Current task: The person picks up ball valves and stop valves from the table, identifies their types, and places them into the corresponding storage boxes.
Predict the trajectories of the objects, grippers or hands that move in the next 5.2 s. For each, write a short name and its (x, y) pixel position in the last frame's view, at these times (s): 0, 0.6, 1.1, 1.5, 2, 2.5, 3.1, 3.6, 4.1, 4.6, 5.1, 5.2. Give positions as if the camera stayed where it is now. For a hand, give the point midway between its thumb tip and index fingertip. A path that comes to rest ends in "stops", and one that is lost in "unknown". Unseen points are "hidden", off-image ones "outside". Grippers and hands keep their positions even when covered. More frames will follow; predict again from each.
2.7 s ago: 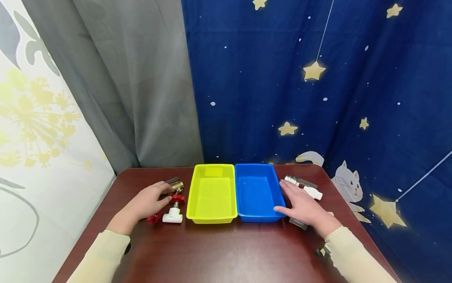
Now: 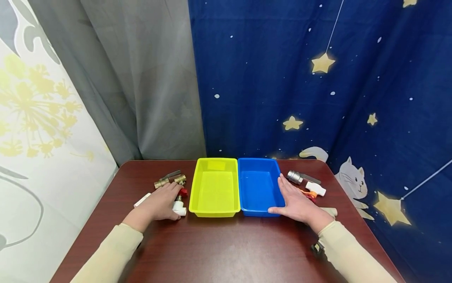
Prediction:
white stop valve with red handwheel: (179, 202) (178, 196) (178, 190) (181, 186) (190, 182) (197, 180) (206, 176) (215, 173) (221, 171) (224, 170) stops
left hand: (177, 203) (175, 194) (175, 189) (179, 185) (188, 183) (195, 181) (204, 177) (213, 174) (219, 171) (223, 171) stops

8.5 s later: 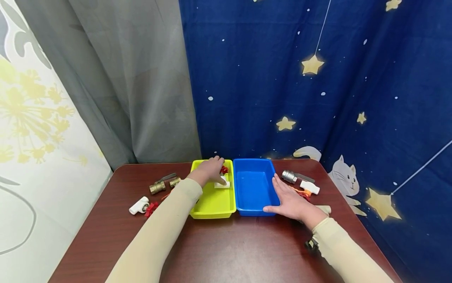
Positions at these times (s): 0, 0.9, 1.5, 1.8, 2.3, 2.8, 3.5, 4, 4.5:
left hand: (222, 172) (184, 166) (153, 176) (145, 180) (145, 194) (145, 201) stops

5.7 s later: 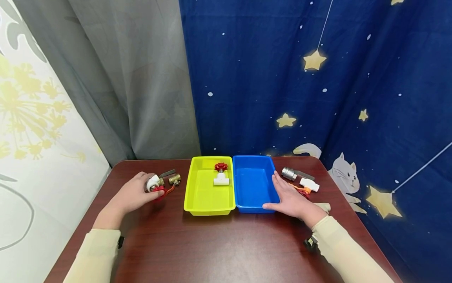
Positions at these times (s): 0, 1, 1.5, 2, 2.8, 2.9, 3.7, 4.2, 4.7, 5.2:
white stop valve with red handwheel: (155, 187) (174, 176) (186, 174) (195, 172) (200, 170) (201, 170) (204, 169) (205, 168) stops
left hand: (155, 185) (175, 175) (187, 174) (196, 172) (202, 170) (202, 171) (205, 169) stops

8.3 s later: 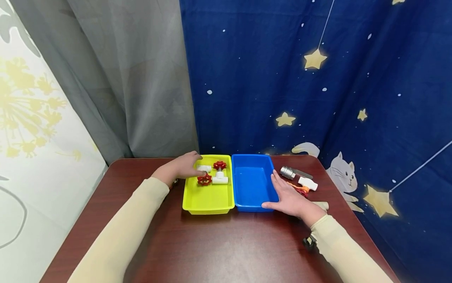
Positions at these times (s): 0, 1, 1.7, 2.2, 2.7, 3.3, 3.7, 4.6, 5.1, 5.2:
left hand: (200, 167) (190, 188) stops

